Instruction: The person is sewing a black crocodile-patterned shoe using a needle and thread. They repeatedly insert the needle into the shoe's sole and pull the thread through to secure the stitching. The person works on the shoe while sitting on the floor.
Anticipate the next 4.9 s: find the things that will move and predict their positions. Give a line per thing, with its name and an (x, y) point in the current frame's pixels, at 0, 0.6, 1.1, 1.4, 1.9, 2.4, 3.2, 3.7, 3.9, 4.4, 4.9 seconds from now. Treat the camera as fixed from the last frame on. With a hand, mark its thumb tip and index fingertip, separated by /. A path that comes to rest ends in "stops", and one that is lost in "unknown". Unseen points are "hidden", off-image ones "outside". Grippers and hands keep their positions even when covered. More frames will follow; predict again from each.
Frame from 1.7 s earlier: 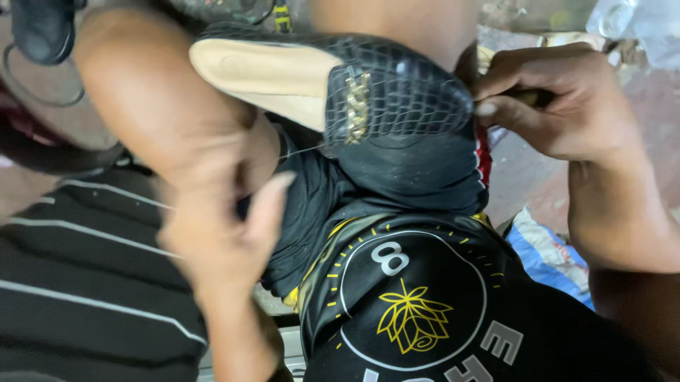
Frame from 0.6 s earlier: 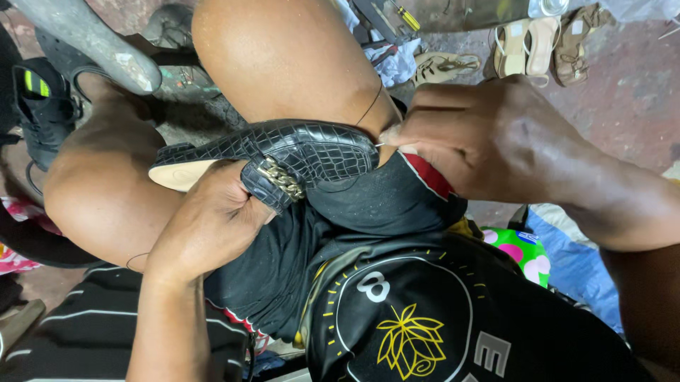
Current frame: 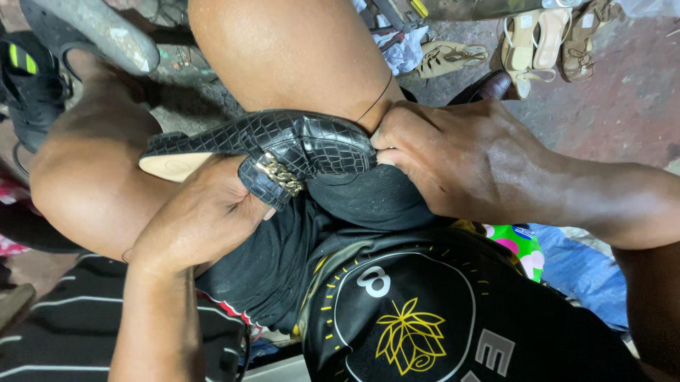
black crocodile-patterned shoe: (263, 152) (258, 150) (279, 154) (281, 163) (281, 162) (295, 144) (303, 152) (300, 157) (300, 157) (289, 149) (322, 146)
sewing awl with wooden handle: (389, 137) (378, 139) (439, 133) (468, 118) (454, 158) (438, 167) (433, 174) (425, 177) (422, 179) (415, 182) (451, 107)
black thread: (376, 100) (361, 89) (379, 102) (398, 155) (418, 176) (360, 190) (441, 210) (427, 209) (425, 206) (382, 200) (336, 193)
left hand: (277, 189)/(276, 192) (270, 185)/(276, 184) (280, 183)/(281, 176) (251, 201)/(225, 181) (402, 189)/(401, 184) (334, 205)/(294, 132) (439, 208)/(425, 116) (439, 202)/(393, 106) (440, 194)/(392, 103) (338, 218)/(335, 192) (310, 204)/(295, 190)
right hand: (390, 160)/(387, 142) (398, 152)/(399, 133) (407, 168)/(464, 130) (433, 155)/(496, 121) (428, 212)/(469, 161) (405, 208)/(415, 198) (424, 196)/(425, 175) (484, 155)/(474, 135) (443, 194)/(428, 171) (389, 217)/(380, 149) (422, 139)/(408, 107)

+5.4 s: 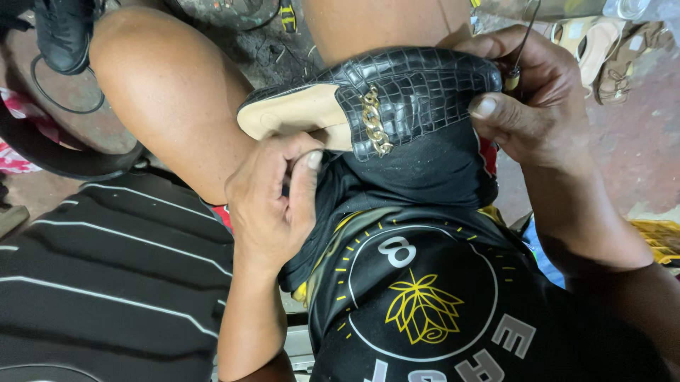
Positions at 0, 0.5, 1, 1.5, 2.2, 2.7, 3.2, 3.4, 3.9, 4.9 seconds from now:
black crocodile-patterned shoe: (367, 100) (368, 100) (371, 104) (363, 110) (366, 106) (354, 116) (373, 113) (361, 113) (348, 121) (314, 108)
sewing awl with wooden handle: (513, 74) (515, 71) (521, 74) (507, 91) (507, 82) (496, 111) (489, 100) (485, 96) (478, 106) (426, 144)
black thread: (331, 132) (336, 137) (320, 130) (175, 160) (185, 159) (178, 149) (167, 148) (166, 151) (179, 162) (187, 160)
left hand: (308, 150)/(309, 145) (336, 154)/(318, 138) (299, 139)/(288, 126) (91, 156)/(80, 166) (315, 112)/(302, 114) (310, 132)/(301, 133) (296, 127)/(279, 168) (295, 146)/(270, 163) (339, 145)/(312, 146) (322, 187)/(289, 74)
right hand: (480, 103)/(473, 65) (482, 103)/(474, 58) (480, 112)/(478, 71) (457, 117)/(465, 67) (465, 120)/(473, 69) (455, 160)/(458, 63) (434, 176)/(445, 59) (421, 150)/(429, 70) (419, 129)/(427, 82) (420, 214)/(388, 123)

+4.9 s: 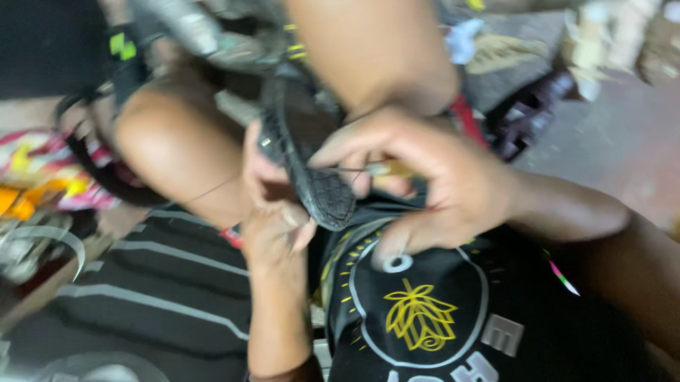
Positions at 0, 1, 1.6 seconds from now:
black crocodile-patterned shoe: (301, 143) (274, 162) (257, 126)
sewing awl with wooden handle: (380, 169) (284, 265) (333, 205)
left hand: (304, 212)/(278, 118) (277, 266)/(254, 138) (316, 219)/(244, 128)
right hand: (384, 229)/(344, 155) (332, 259)/(288, 257) (385, 223)/(341, 198)

